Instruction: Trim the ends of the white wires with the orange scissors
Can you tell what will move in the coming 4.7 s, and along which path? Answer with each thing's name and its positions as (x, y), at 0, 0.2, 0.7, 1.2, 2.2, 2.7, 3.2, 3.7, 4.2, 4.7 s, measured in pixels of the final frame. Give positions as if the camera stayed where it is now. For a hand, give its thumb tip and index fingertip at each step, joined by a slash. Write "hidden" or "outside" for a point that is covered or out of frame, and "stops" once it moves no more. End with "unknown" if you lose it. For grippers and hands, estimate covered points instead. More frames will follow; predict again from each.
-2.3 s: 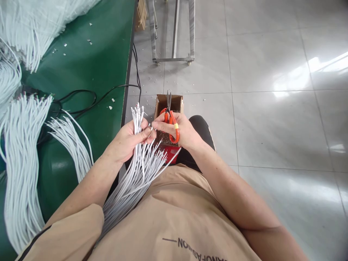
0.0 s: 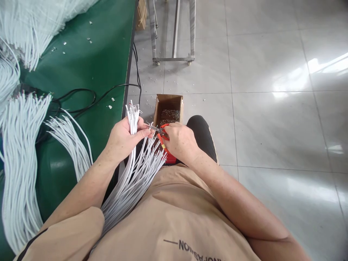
orange scissors: (162, 133) (168, 129) (170, 124) (169, 126) (165, 118) (163, 128) (160, 131) (160, 133) (170, 122) (164, 123)
right hand: (162, 135)/(167, 140) (160, 131)/(163, 135) (156, 127)/(160, 130) (156, 123)/(157, 127) (149, 118)/(152, 125) (155, 127)/(163, 132) (159, 131)/(166, 136) (160, 133)/(166, 138) (155, 123)/(151, 123) (154, 126)/(153, 126)

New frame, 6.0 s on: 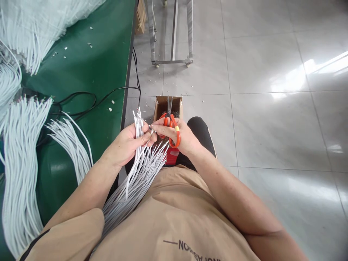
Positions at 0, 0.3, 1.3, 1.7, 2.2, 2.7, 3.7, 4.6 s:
orange scissors: (171, 124) (172, 124) (170, 125) (169, 125) (171, 125) (163, 132) (176, 118) (168, 116)
left hand: (155, 134)/(145, 133) (155, 135)/(145, 134) (151, 135)/(144, 131) (154, 135)/(141, 134) (152, 133)/(143, 127) (152, 132)/(151, 122) (150, 130)/(152, 123) (149, 125)/(147, 116)
right hand: (155, 125)/(152, 131) (155, 128)/(156, 133) (155, 129)/(155, 130) (156, 126)/(160, 133) (156, 123)/(153, 127) (165, 132)/(168, 135) (167, 113)/(163, 110) (154, 115)/(160, 126)

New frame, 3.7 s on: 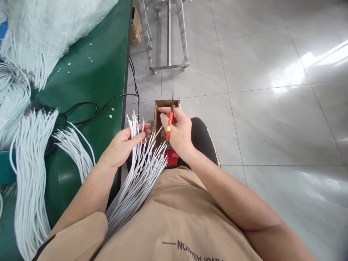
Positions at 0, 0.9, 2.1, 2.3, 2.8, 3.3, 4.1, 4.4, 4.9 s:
orange scissors: (171, 120) (164, 118) (156, 131) (158, 130) (163, 124) (167, 122) (159, 128) (158, 131) (156, 133)
left hand: (148, 133)/(149, 126) (146, 127)/(145, 120) (146, 129)/(145, 128) (146, 128)/(145, 126) (150, 130)/(149, 131) (149, 131)/(141, 128) (147, 136)/(140, 128) (145, 134)/(135, 128) (144, 134)/(137, 129)
right hand: (162, 116)/(158, 113) (150, 118)/(157, 128) (155, 132)/(160, 135) (154, 130)/(158, 134) (151, 125)/(152, 127) (153, 122)/(154, 126) (145, 128)/(143, 130) (152, 131)/(154, 134) (156, 135)/(163, 139)

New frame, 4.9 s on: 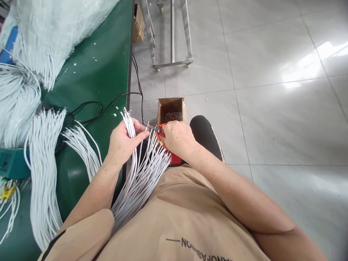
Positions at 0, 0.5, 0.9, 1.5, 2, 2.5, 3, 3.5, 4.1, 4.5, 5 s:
orange scissors: (159, 132) (160, 131) (165, 123) (161, 127) (160, 130) (164, 120) (161, 117) (161, 126) (159, 129) (161, 129) (165, 120)
left hand: (147, 133)/(141, 128) (147, 131)/(139, 128) (148, 132)/(141, 128) (151, 136)/(143, 131) (150, 133)/(140, 129) (146, 129)/(148, 124) (150, 132)/(146, 128) (148, 128)/(141, 127) (146, 129)/(141, 127) (147, 130)/(136, 131) (152, 132)/(140, 133)
right hand: (160, 134)/(166, 137) (155, 132)/(161, 136) (153, 125)/(152, 125) (151, 128)/(151, 129) (148, 132)/(151, 132) (153, 117)/(152, 116) (145, 119)/(150, 125) (151, 123)/(156, 129) (157, 132)/(165, 135) (157, 128)/(162, 133) (153, 125)/(151, 126)

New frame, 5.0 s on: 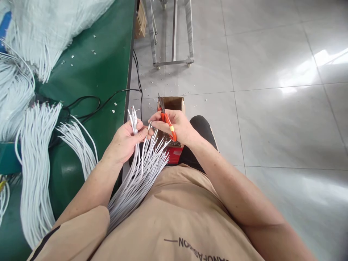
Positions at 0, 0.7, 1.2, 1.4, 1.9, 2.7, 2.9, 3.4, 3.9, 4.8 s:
orange scissors: (165, 118) (159, 123) (158, 120) (166, 116) (160, 123) (158, 129) (158, 130) (163, 120) stops
left hand: (151, 130)/(139, 131) (151, 130)/(140, 127) (146, 125)/(141, 125) (147, 126)/(133, 129) (146, 125)/(131, 129) (145, 128)/(134, 131) (145, 128)/(134, 130) (147, 129)/(135, 130) (149, 131)/(136, 131) (150, 131)/(139, 131)
right hand: (153, 123)/(151, 124) (148, 122)/(149, 123) (146, 120)/(148, 122) (149, 114)/(153, 123) (154, 123)/(158, 129) (159, 131)/(164, 135) (159, 132)/(164, 136) (150, 122)/(148, 122) (148, 123)/(149, 124) (150, 123)/(150, 124)

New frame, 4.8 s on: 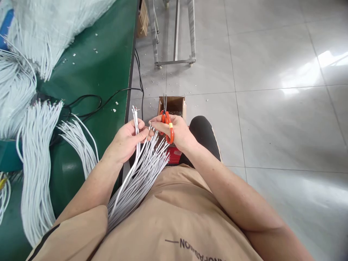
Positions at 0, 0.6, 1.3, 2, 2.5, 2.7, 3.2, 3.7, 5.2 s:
orange scissors: (166, 121) (166, 125) (154, 114) (160, 125) (157, 129) (156, 131) (158, 132) (166, 124) (164, 122)
left hand: (152, 131)/(141, 131) (146, 127)/(132, 128) (149, 127)/(151, 126) (148, 126)/(136, 125) (146, 128)/(136, 126) (146, 129)/(137, 127) (146, 130)/(138, 127) (150, 130)/(139, 128) (151, 133)/(146, 126)
right hand: (151, 123)/(151, 124) (153, 125)/(155, 130) (146, 112)/(148, 114) (156, 126)/(162, 132) (156, 132)/(162, 135) (159, 132)/(163, 135) (159, 133)/(164, 138) (153, 124)/(152, 124) (152, 121)/(153, 121)

